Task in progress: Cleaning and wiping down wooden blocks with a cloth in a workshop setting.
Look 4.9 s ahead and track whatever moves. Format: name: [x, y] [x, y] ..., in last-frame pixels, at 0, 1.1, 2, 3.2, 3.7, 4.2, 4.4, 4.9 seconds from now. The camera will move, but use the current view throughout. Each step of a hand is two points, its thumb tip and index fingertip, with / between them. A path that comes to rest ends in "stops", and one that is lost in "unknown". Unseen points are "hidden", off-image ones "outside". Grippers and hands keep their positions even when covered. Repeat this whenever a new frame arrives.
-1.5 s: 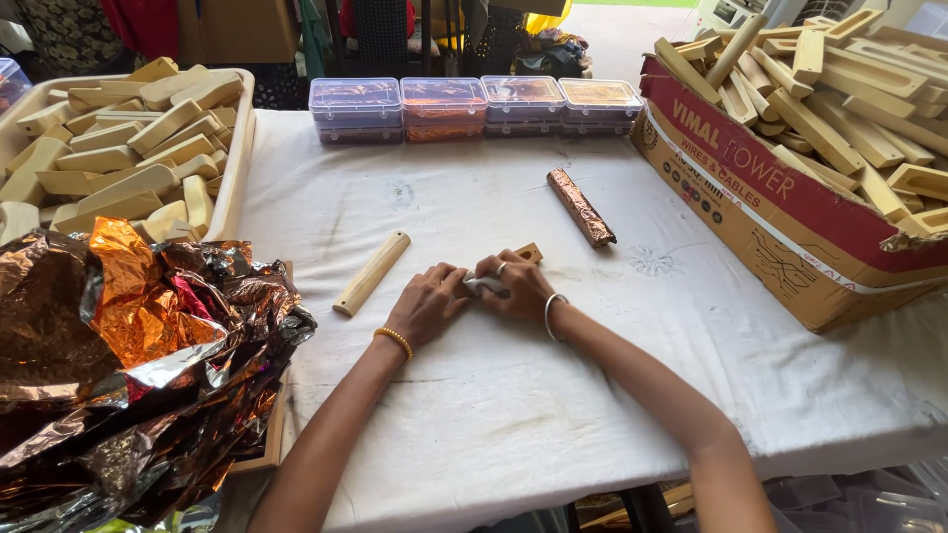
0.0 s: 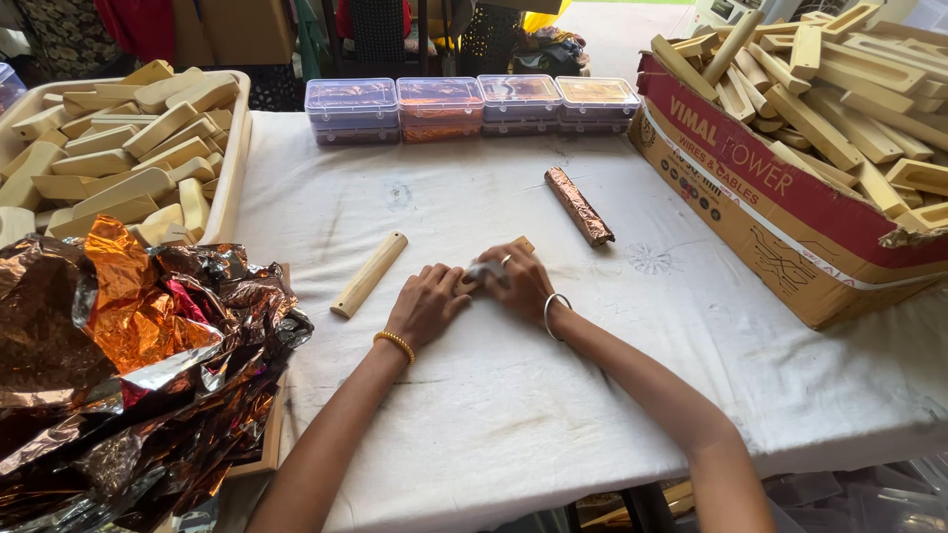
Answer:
slotted wooden block: [492, 265] [489, 264] [490, 262] [476, 260] [474, 257] [475, 261] stops
small white cloth: [486, 272] [484, 266] [477, 275] [482, 252] [480, 260] [485, 254] [496, 240] [484, 253]
left hand: [471, 302]/[460, 272] [471, 303]/[461, 273] [467, 301]/[459, 273] [461, 281]/[457, 245] [464, 287]/[459, 249] stops
right hand: [485, 273]/[481, 262] [491, 276]/[487, 256] [492, 291]/[473, 273] [486, 271]/[485, 253] [480, 280]/[474, 259] [489, 274]/[480, 253] [512, 264]/[510, 240] [501, 259]/[498, 253]

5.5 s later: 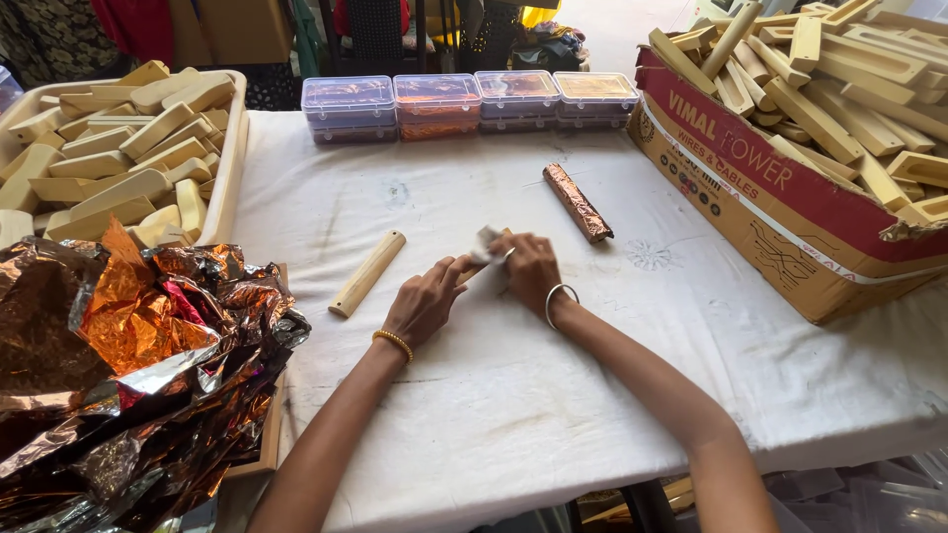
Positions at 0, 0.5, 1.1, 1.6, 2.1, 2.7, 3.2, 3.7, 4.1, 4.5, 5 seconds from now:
slotted wooden block: [472, 265] [478, 259] [477, 260] [477, 256] [480, 256] [478, 258] [484, 259] [483, 268] [492, 269] [495, 276] [479, 263]
small white cloth: [489, 243] [475, 256] [483, 258] [465, 270] [462, 270] [465, 266] [474, 284] [498, 262] [465, 272] [488, 242] [457, 267]
left hand: [464, 285]/[463, 253] [468, 290]/[467, 255] [467, 288]/[464, 252] [467, 287]/[463, 250] [467, 288]/[464, 250] [468, 288]/[466, 251] [465, 296]/[466, 253] [466, 295]/[468, 259] [454, 289]/[464, 254] [475, 294]/[478, 281] [470, 291]/[451, 281]
right hand: [510, 255]/[495, 246] [486, 271]/[476, 266] [481, 278]/[479, 261] [474, 291]/[469, 271] [475, 295]/[468, 273] [476, 284]/[472, 272] [472, 297]/[470, 283] [491, 258]/[487, 254] [485, 275]/[475, 267] [507, 241]/[505, 235] [474, 279]/[464, 266]

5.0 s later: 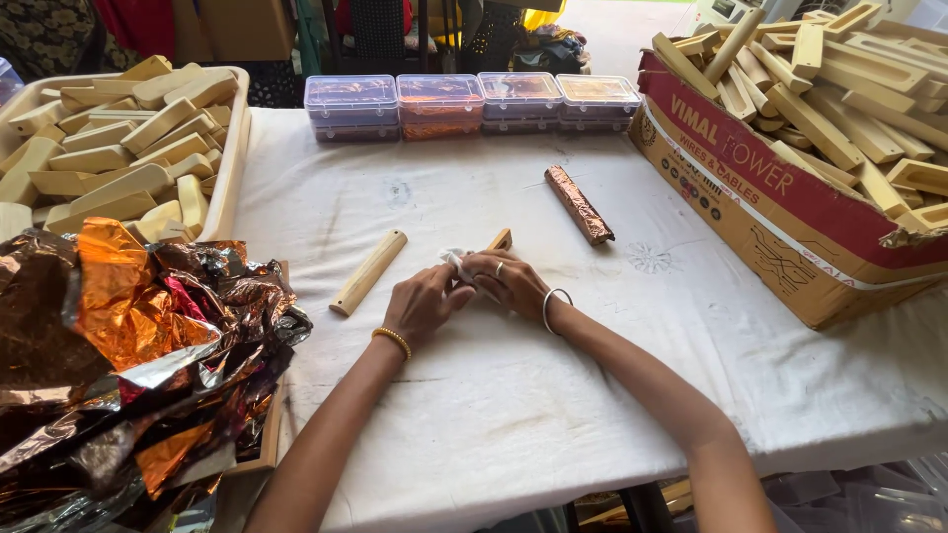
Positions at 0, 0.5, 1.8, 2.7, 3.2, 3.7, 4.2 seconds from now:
small white cloth: [459, 265] [484, 252] [502, 244] [468, 276] [471, 269] [465, 278] [482, 261]
left hand: [472, 290]/[452, 280] [470, 296]/[454, 279] [470, 288]/[465, 246] [449, 279]/[462, 244] [450, 284]/[462, 243] [463, 284]/[469, 249] [471, 289]/[468, 249]
right hand: [475, 278]/[466, 264] [492, 256]/[490, 244] [505, 252]/[505, 225] [481, 278]/[464, 264] [480, 280]/[462, 267] [484, 280]/[464, 271] [491, 255]/[489, 241]

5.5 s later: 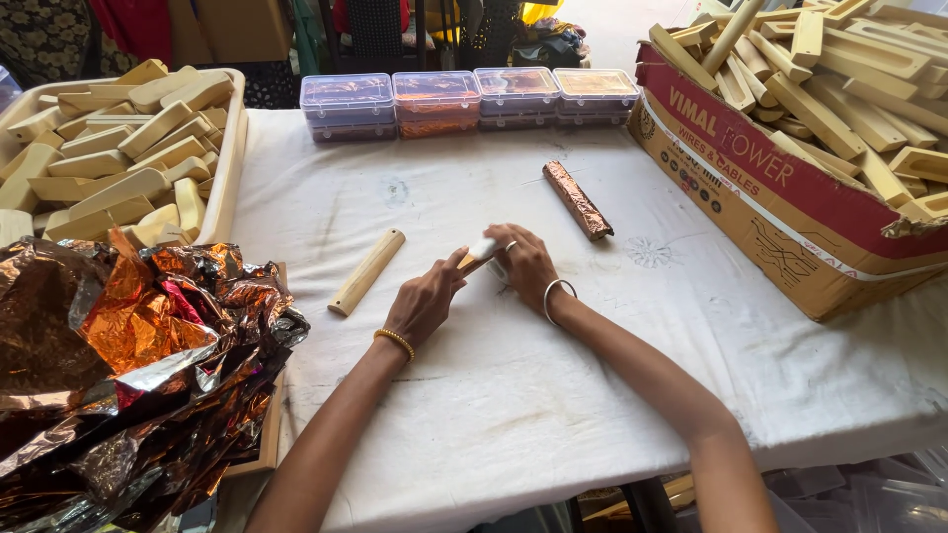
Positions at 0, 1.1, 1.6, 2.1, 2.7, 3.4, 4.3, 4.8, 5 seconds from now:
slotted wooden block: [470, 264] [473, 256] [495, 255] [482, 267] [484, 270] [475, 272] [468, 273] [481, 264] [477, 268]
small white cloth: [487, 252] [476, 271] [518, 244] [511, 238] [502, 240] [503, 262] [494, 269] [454, 286] [478, 271]
left hand: [463, 280]/[460, 244] [467, 275]/[439, 239] [474, 286]/[468, 268] [461, 280]/[457, 280] [469, 281]/[456, 280] [462, 285]/[445, 276] [470, 288]/[457, 263] [451, 286]/[433, 240] [465, 289]/[441, 243]
right hand: [495, 248]/[488, 231] [475, 259]/[474, 237] [533, 229]/[520, 225] [529, 225]/[506, 232] [518, 228]/[507, 233] [508, 233]/[495, 242] [488, 255]/[482, 249] [465, 288]/[437, 260] [474, 270]/[462, 255]

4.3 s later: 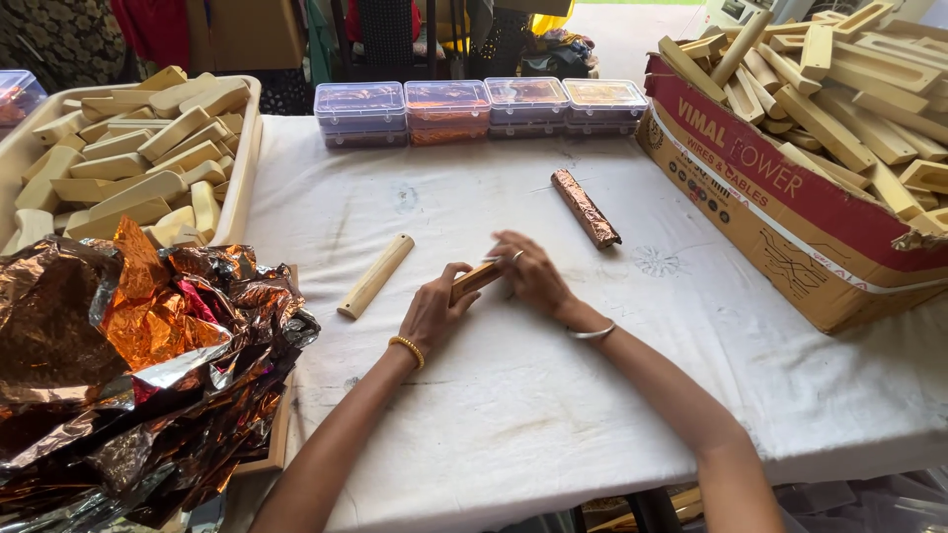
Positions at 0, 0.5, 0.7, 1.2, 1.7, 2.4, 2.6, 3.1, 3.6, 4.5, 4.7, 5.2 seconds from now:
slotted wooden block: [477, 278] [491, 270] [486, 274] [493, 271] [493, 274] [494, 274] [502, 273] [524, 273] [558, 271] [527, 280] [508, 279] [487, 263]
small white cloth: [504, 275] [464, 291] [488, 277] [470, 290] [499, 274] [499, 275] [474, 291] [478, 289] [507, 270] [497, 278] [466, 274] [523, 255]
left hand: [479, 294]/[467, 268] [460, 292]/[443, 245] [474, 294]/[451, 248] [471, 292]/[457, 250] [478, 299]/[464, 253] [476, 300]/[466, 257] [468, 297]/[465, 257] [472, 296]/[464, 283] [484, 301]/[471, 284] [482, 301]/[485, 274] [467, 283]/[461, 264] [465, 283]/[461, 256]
right hand: [497, 262]/[491, 255] [475, 293]/[447, 265] [484, 275]/[471, 261] [483, 289]/[459, 273] [502, 269]/[487, 254] [502, 272]/[486, 256] [488, 292]/[466, 274] [491, 287]/[474, 272] [507, 265]/[505, 256] [508, 268]/[502, 253] [482, 287]/[470, 263] [528, 255]/[518, 234]

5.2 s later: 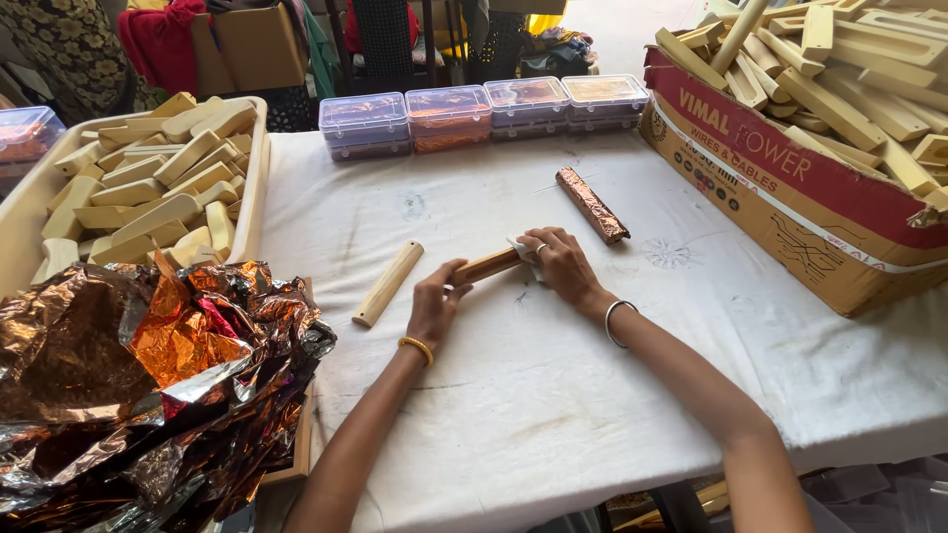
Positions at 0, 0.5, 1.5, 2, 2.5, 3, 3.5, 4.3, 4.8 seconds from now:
slotted wooden block: [492, 265] [504, 272] stops
small white cloth: [527, 255] [494, 272] [529, 258] [500, 278] [488, 281] [539, 260] [492, 281] [507, 266] [487, 283]
left hand: [471, 286]/[466, 259] [488, 293]/[478, 257] stops
right hand: [533, 254]/[521, 235] [501, 274]/[490, 260] [529, 261]/[519, 247] [496, 286]/[480, 267] [489, 292]/[480, 277] [533, 260]/[520, 243] [493, 287]/[479, 267] [506, 276]/[496, 259] [492, 293]/[482, 274]

